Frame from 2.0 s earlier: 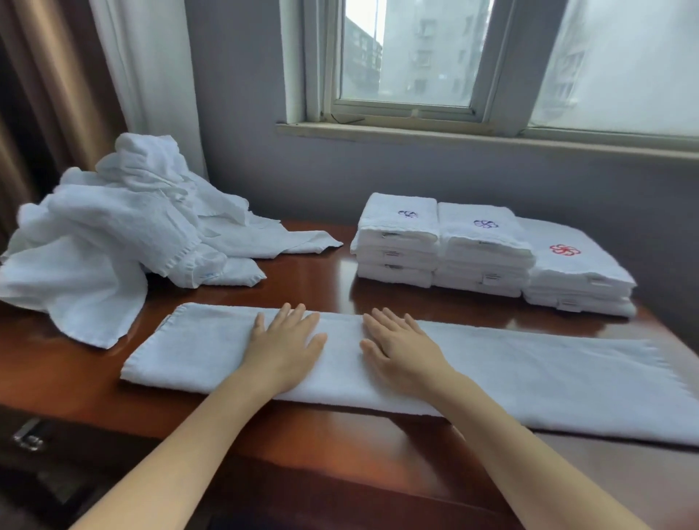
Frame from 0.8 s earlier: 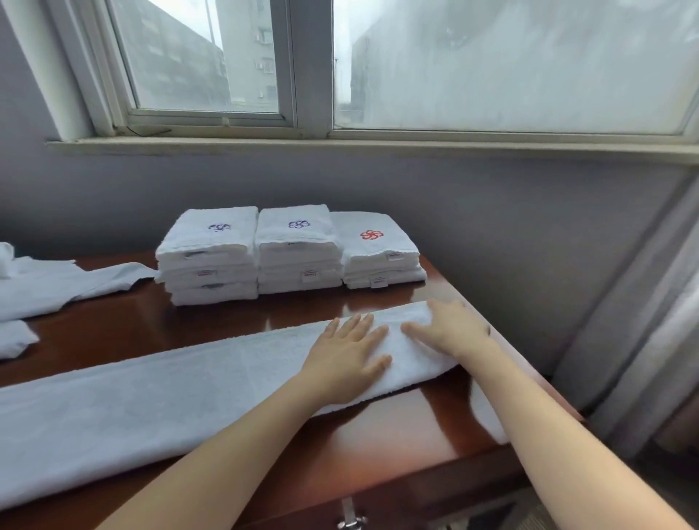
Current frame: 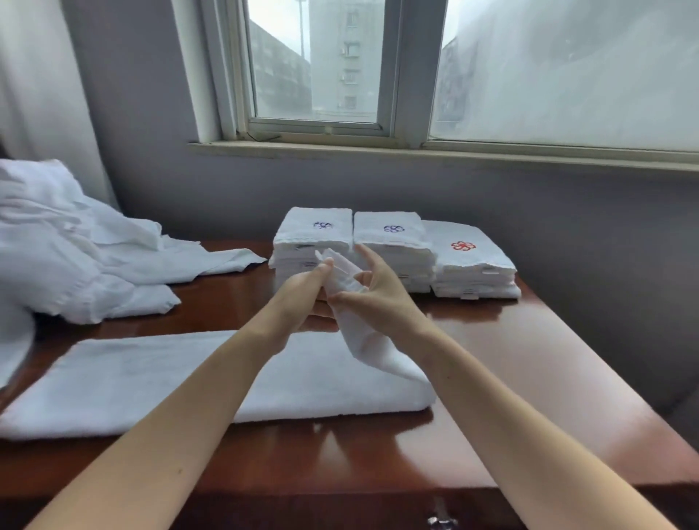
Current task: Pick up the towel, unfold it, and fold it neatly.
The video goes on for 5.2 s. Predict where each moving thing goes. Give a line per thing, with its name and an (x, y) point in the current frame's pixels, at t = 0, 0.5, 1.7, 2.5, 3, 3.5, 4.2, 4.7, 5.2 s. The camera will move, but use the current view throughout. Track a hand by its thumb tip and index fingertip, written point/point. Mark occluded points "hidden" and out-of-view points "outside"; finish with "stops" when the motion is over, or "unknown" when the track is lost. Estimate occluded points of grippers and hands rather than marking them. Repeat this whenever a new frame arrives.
white towel with blue-purple flower: (306, 377) (271, 379) (283, 360) (283, 360) (283, 360) (278, 355) (347, 336) (393, 351) (392, 356)
left hand: (329, 258)/(356, 284) (299, 334)/(306, 337) (359, 341)/(357, 313) (213, 346)/(204, 323) (151, 353)/(122, 345) (152, 342)/(133, 340) (318, 273)/(327, 256) (412, 326)/(406, 321) (434, 349)/(404, 309)
right hand: (331, 296)/(352, 239) (355, 311)/(343, 293) (380, 334)/(388, 308) (243, 349)/(247, 316) (183, 357)/(189, 332) (185, 360)/(180, 336) (366, 295)/(349, 277) (455, 331)/(438, 314) (436, 312)/(418, 292)

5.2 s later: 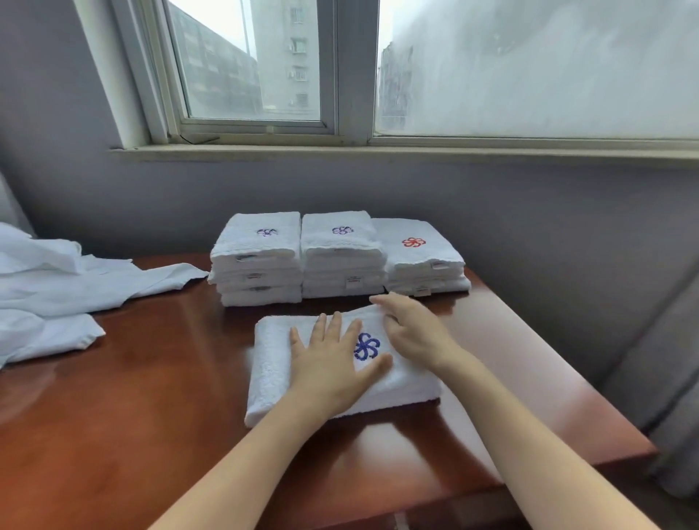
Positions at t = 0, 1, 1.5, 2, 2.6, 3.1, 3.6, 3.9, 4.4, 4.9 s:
white towel with blue-purple flower: (347, 366) (335, 384) (329, 386) (327, 382) (331, 381) (334, 363) (413, 232) (432, 196) (408, 233) (410, 227)
left hand: (388, 355)/(357, 315) (292, 400)/(279, 334) (277, 419)/(272, 363) (266, 407)/(277, 395) (278, 415)/(279, 352) (262, 430)/(282, 334) (352, 269)/(379, 201) (390, 218)/(403, 166) (383, 238)/(394, 213) (399, 236)/(395, 227)
right hand: (389, 314)/(370, 296) (362, 386)/(375, 340) (377, 392)/(359, 348) (370, 386)/(356, 352) (376, 406)/(359, 354) (390, 414)/(367, 328) (468, 275)/(460, 205) (478, 220)/(469, 170) (447, 238)/(439, 215) (445, 235)/(439, 221)

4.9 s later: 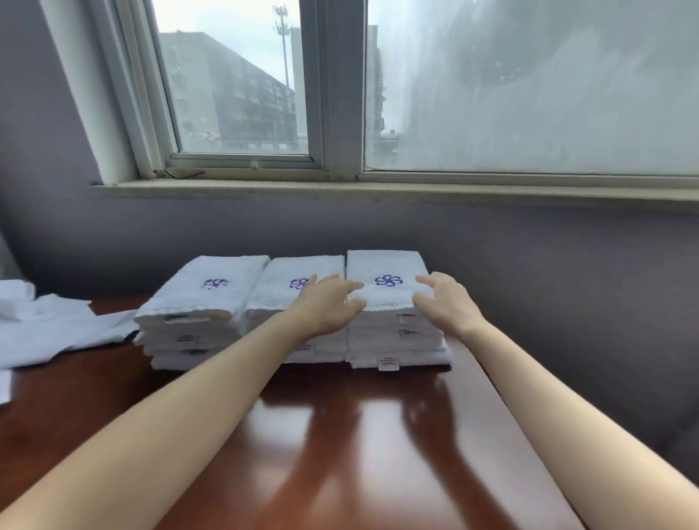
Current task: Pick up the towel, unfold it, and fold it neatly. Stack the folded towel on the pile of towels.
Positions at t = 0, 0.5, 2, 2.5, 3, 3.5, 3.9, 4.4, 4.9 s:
white towel with red flower: outside outside outside outside (46, 475) (190, 485) (209, 474) (200, 497) (184, 477)
left hand: (359, 297)/(361, 283) (160, 410)/(168, 347) outside outside (135, 492)/outside (248, 478)/(250, 485) (292, 471)/(304, 435) (306, 403)/(316, 356) (321, 428)/(336, 388)
right hand: (419, 297)/(416, 277) (205, 394)/(194, 336) outside outside (199, 454)/(205, 474) (335, 435)/(345, 452) (351, 448)/(362, 395) (336, 437)/(347, 419) (386, 410)/(366, 391)

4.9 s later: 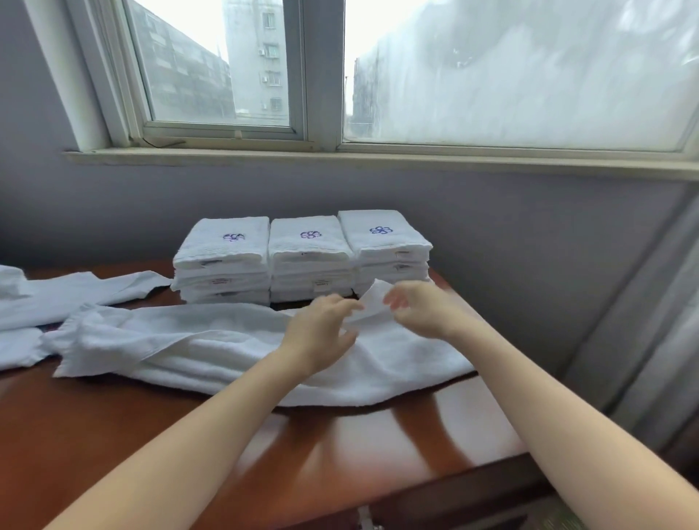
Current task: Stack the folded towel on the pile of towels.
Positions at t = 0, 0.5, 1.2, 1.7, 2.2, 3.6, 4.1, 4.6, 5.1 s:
white towel with red flower: (278, 350) (272, 354) (291, 421) (352, 417) (352, 417) (282, 405) (320, 414) (316, 398) (316, 398)
left hand: (356, 326)/(362, 300) (358, 354)/(348, 326) (360, 379)/(358, 372) (382, 371)/(382, 345) (388, 361)/(392, 348) (55, 438)/(37, 393) (135, 402)/(143, 390) (136, 376)/(131, 347) (139, 344)/(137, 333)
right hand: (402, 308)/(384, 300) (388, 351)/(380, 337) (418, 355)/(407, 364) (412, 366)/(392, 341) (434, 345)/(415, 331) (175, 361)/(158, 353) (170, 413)/(170, 380) (162, 374)/(156, 348) (195, 347)/(190, 330)

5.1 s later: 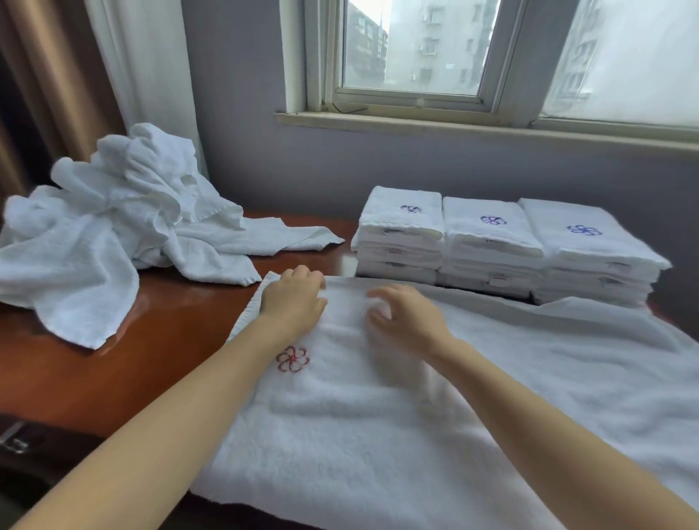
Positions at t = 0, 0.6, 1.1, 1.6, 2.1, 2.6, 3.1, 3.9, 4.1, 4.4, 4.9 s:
white towel with red flower: (481, 399) (461, 390) (459, 364) (474, 404) (457, 406) (457, 406) (452, 392) (514, 409) (505, 418) (477, 411) (466, 395)
left hand: (324, 291)/(322, 280) (327, 304)/(325, 292) (312, 251)/(309, 249) (260, 303)/(273, 288) (323, 324)/(319, 299) (417, 330)/(418, 307) (565, 355)/(547, 344) (579, 303)/(575, 296) (584, 330)/(589, 324) (605, 395)/(587, 396) (578, 373)/(571, 339)
right hand: (370, 308)/(366, 290) (391, 303)/(392, 304) (389, 263)/(389, 260) (360, 316)/(363, 323) (368, 332)/(362, 329) (482, 337)/(464, 321) (606, 363)/(583, 333) outside outside outside (600, 365)/(596, 338)

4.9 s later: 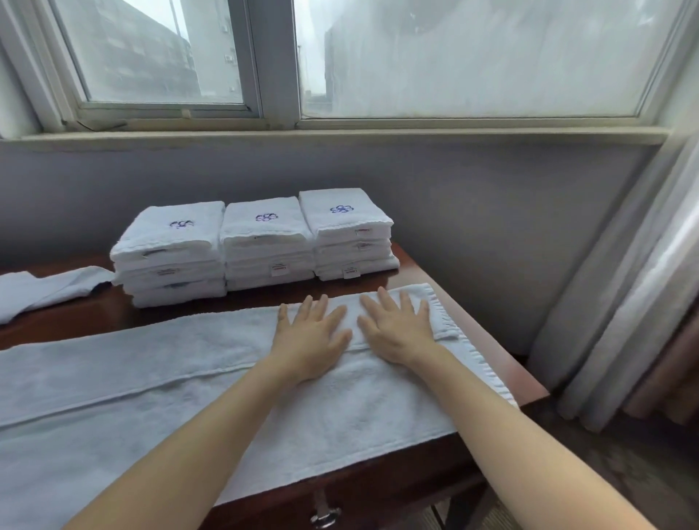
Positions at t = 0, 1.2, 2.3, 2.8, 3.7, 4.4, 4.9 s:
white towel with red flower: (240, 399) (240, 399) (240, 399) (240, 399) (218, 362) (120, 396) (120, 396)
left hand: (347, 328)/(344, 302) (194, 338)/(189, 317) (6, 417)/(31, 403) outside outside (48, 386)/(47, 357) outside
right hand: (362, 315)/(362, 295) (216, 335)/(199, 313) (95, 386)/(92, 368) outside/(18, 492) (112, 326)/(113, 340) (119, 348)/(120, 349) (70, 380)/(54, 375)

